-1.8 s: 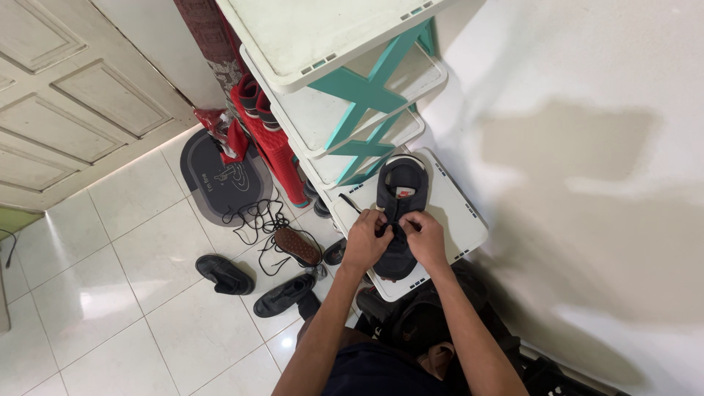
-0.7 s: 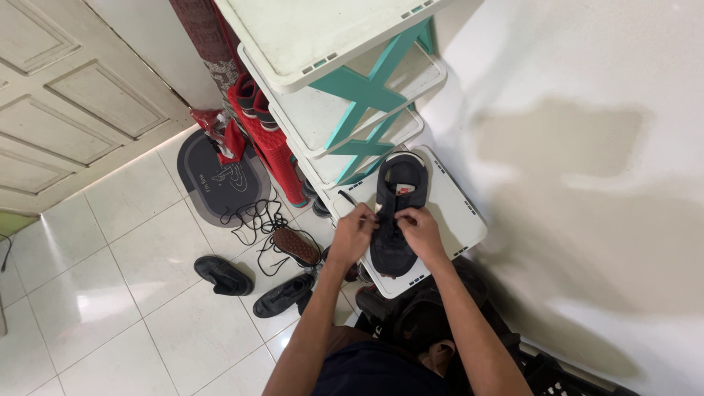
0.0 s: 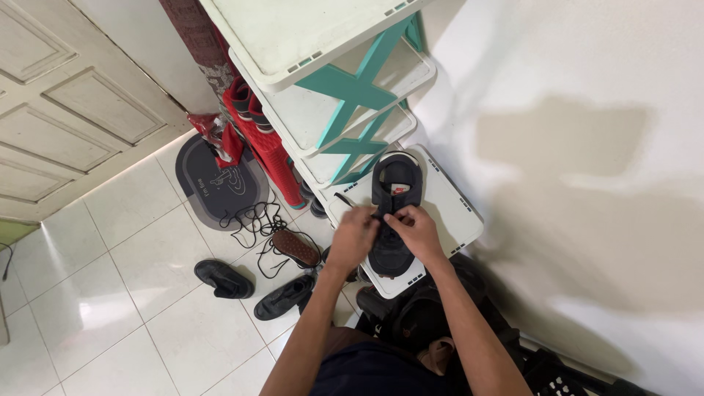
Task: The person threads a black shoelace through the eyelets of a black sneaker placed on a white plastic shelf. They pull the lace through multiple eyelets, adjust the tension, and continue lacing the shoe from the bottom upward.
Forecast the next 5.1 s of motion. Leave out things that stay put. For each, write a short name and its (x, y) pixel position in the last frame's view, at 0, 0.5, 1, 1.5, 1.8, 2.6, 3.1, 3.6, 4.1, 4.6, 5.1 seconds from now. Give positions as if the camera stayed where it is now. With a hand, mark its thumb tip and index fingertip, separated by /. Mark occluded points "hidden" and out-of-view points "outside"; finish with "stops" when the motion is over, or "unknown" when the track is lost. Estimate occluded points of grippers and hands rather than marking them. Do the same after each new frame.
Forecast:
black shoelace: (375, 218) (356, 208) (372, 211) (350, 202) (357, 210) (366, 211) (372, 214) (374, 213) (357, 215) (357, 215) (396, 213)
left hand: (373, 225)/(369, 207) (309, 198)/(312, 199) (371, 217)/(366, 211) (309, 188)/(300, 190) (341, 214)/(335, 218) (352, 197)/(353, 196) (372, 228)/(375, 213) (376, 224)/(378, 218) (332, 205)/(331, 214) (316, 191)/(327, 204) (408, 219)/(394, 178)
right hand: (388, 218)/(395, 220) (392, 216)/(403, 224) (386, 226)/(383, 205) (380, 229)/(381, 205) (380, 230)/(381, 206) (381, 228)/(382, 205) (382, 228)/(382, 205) (383, 230)/(385, 206) (385, 229)/(385, 206) (384, 229)/(385, 206) (421, 198)/(405, 203)

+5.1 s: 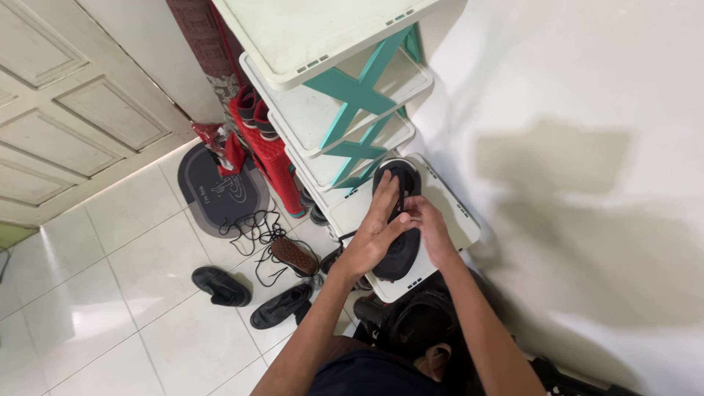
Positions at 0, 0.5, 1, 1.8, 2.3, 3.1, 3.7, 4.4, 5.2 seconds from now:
black shoelace: (396, 213) (399, 237) (388, 225) (376, 228) (373, 224) (396, 229) (390, 223) (380, 220) (377, 224)
black sneaker with red logo: (396, 220) (396, 220) (396, 220) (396, 220) (396, 220) (396, 220) (396, 220) (381, 215) (384, 219)
left hand: (408, 216)/(394, 178) (364, 205)/(335, 158) (380, 226)/(364, 174) (304, 216)/(289, 196) (304, 216)/(302, 188) (393, 236)/(401, 232) (384, 223)/(386, 219) (375, 213)/(378, 212) (375, 219)/(376, 218)
right hand: (420, 201)/(405, 206) (394, 239)/(389, 220) (395, 232)/(392, 229) (439, 226)/(436, 229) (452, 240)/(442, 230) (402, 230)/(405, 226) (405, 219)/(400, 224) (380, 237)/(396, 231) (390, 196)/(399, 225)

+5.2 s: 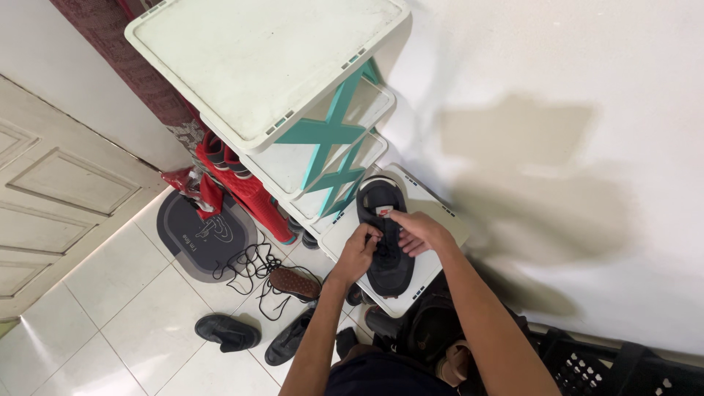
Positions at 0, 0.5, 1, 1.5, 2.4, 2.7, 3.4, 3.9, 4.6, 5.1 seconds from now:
black shoelace: (380, 242) (388, 242) (399, 241) (397, 243) (403, 232) (403, 234) (402, 232) (403, 231) (405, 235) (406, 243)
black sneaker with red logo: (385, 235) (391, 235) (399, 235) stops
left hand: (377, 238)/(377, 236) (385, 236)/(385, 232) (393, 239)/(396, 234) (396, 239)/(398, 234) (403, 248)/(402, 233) (399, 249)/(400, 235) (391, 240)/(399, 231) (396, 238)/(400, 234) (404, 250)/(402, 231) (405, 253)/(402, 220)
right hand: (386, 211)/(401, 237) (401, 225)/(402, 227) (409, 228)/(410, 228) (410, 228)/(408, 228) (407, 223)/(413, 229) (406, 224)/(414, 231) (405, 223)/(414, 231) (410, 221)/(413, 230) (410, 230)/(415, 236) (408, 243)/(412, 243)

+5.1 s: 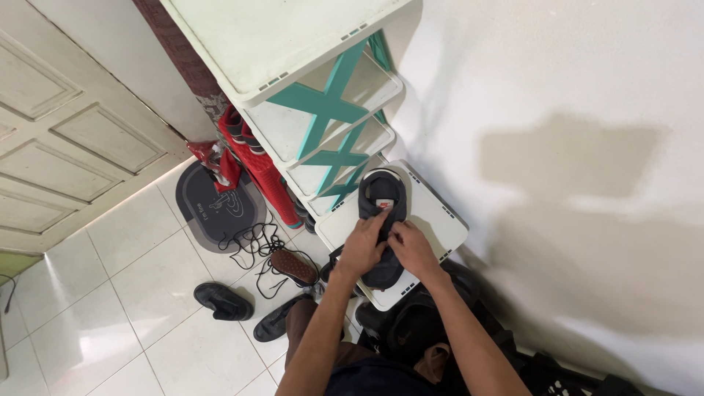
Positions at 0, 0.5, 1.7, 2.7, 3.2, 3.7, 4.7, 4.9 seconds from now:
black shoelace: (388, 234) (426, 211) (422, 211) (427, 240) (428, 254) (426, 235) stops
left hand: (386, 244)/(387, 211) (381, 246)/(383, 210) (380, 265)/(366, 214) (379, 267)/(364, 216) (378, 257)/(363, 216) (367, 225)/(372, 199) (367, 226)/(360, 212) (367, 228)/(361, 214)
right hand: (389, 235)/(394, 235) (491, 178)/(491, 199) (442, 221)/(441, 224) (454, 247)/(462, 245) (445, 227)/(440, 225) (389, 218)/(384, 219) (379, 226)/(379, 219) (375, 228)/(376, 222)

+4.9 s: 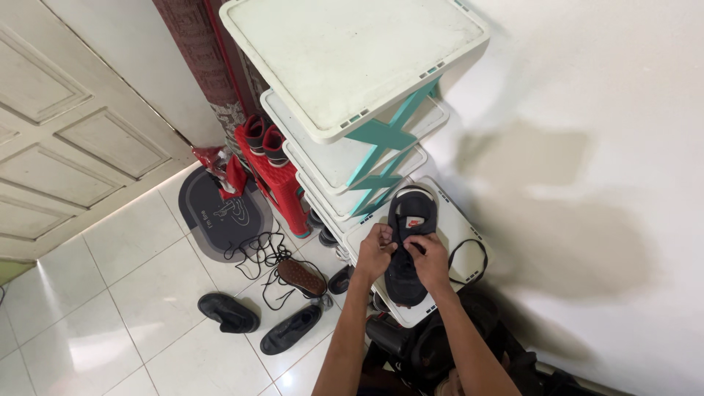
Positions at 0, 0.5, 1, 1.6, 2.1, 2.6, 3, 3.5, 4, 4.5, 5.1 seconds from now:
black shoelace: (453, 250) (452, 249) (451, 249) (379, 255) (396, 244) (368, 242) (391, 244) (359, 236) (388, 237) (381, 236) (380, 247)
left hand: (395, 245)/(389, 230) (395, 247)/(396, 233) (392, 241)/(393, 233) (353, 241)/(349, 232) (392, 247)/(389, 245) (323, 229)/(317, 220) (392, 252)/(388, 247) (311, 234)/(313, 220) (387, 242)/(386, 226) (367, 228)/(359, 227) (365, 255)/(373, 250)
right hand: (406, 245)/(406, 240) (405, 244)/(406, 238) (400, 250)/(409, 237) (402, 248)/(415, 237) (402, 259)/(399, 240) (402, 252)/(401, 235) (404, 255)/(403, 234) (407, 252)/(407, 231) (399, 259)/(404, 232) (404, 257)/(411, 235) (408, 264)/(404, 260)

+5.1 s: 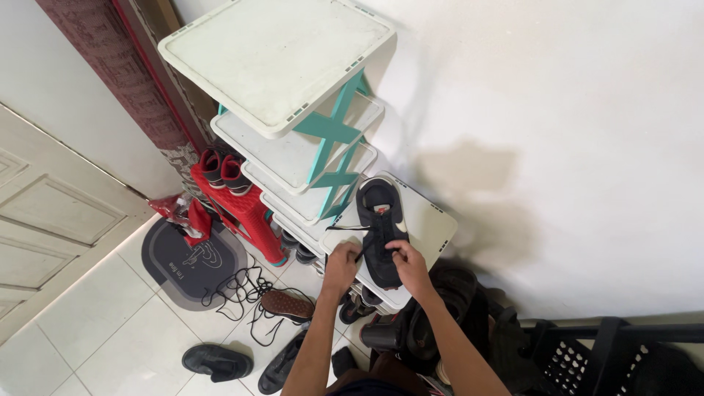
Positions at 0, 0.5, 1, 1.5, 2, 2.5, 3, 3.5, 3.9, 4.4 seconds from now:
black shoelace: (364, 244) (370, 234) (374, 232) (386, 234) (391, 238) (399, 231) (387, 230) (371, 224) (372, 226) (374, 240)
left hand: (351, 255)/(358, 249) (357, 235)/(359, 242) (323, 218)/(333, 218) (331, 241)/(337, 248) (374, 238)/(374, 232) (373, 230)/(377, 235) (369, 214)/(359, 209) (362, 224)/(354, 217) (376, 223)/(382, 219) (375, 245)/(379, 238)
right hand: (393, 254)/(389, 252) (387, 241)/(385, 252) (423, 241)/(415, 248) (450, 235)/(443, 241) (419, 236)/(413, 235) (425, 232)/(419, 233) (409, 229)/(409, 234) (414, 215)/(411, 214) (381, 227)/(379, 228) (394, 224)/(392, 210)

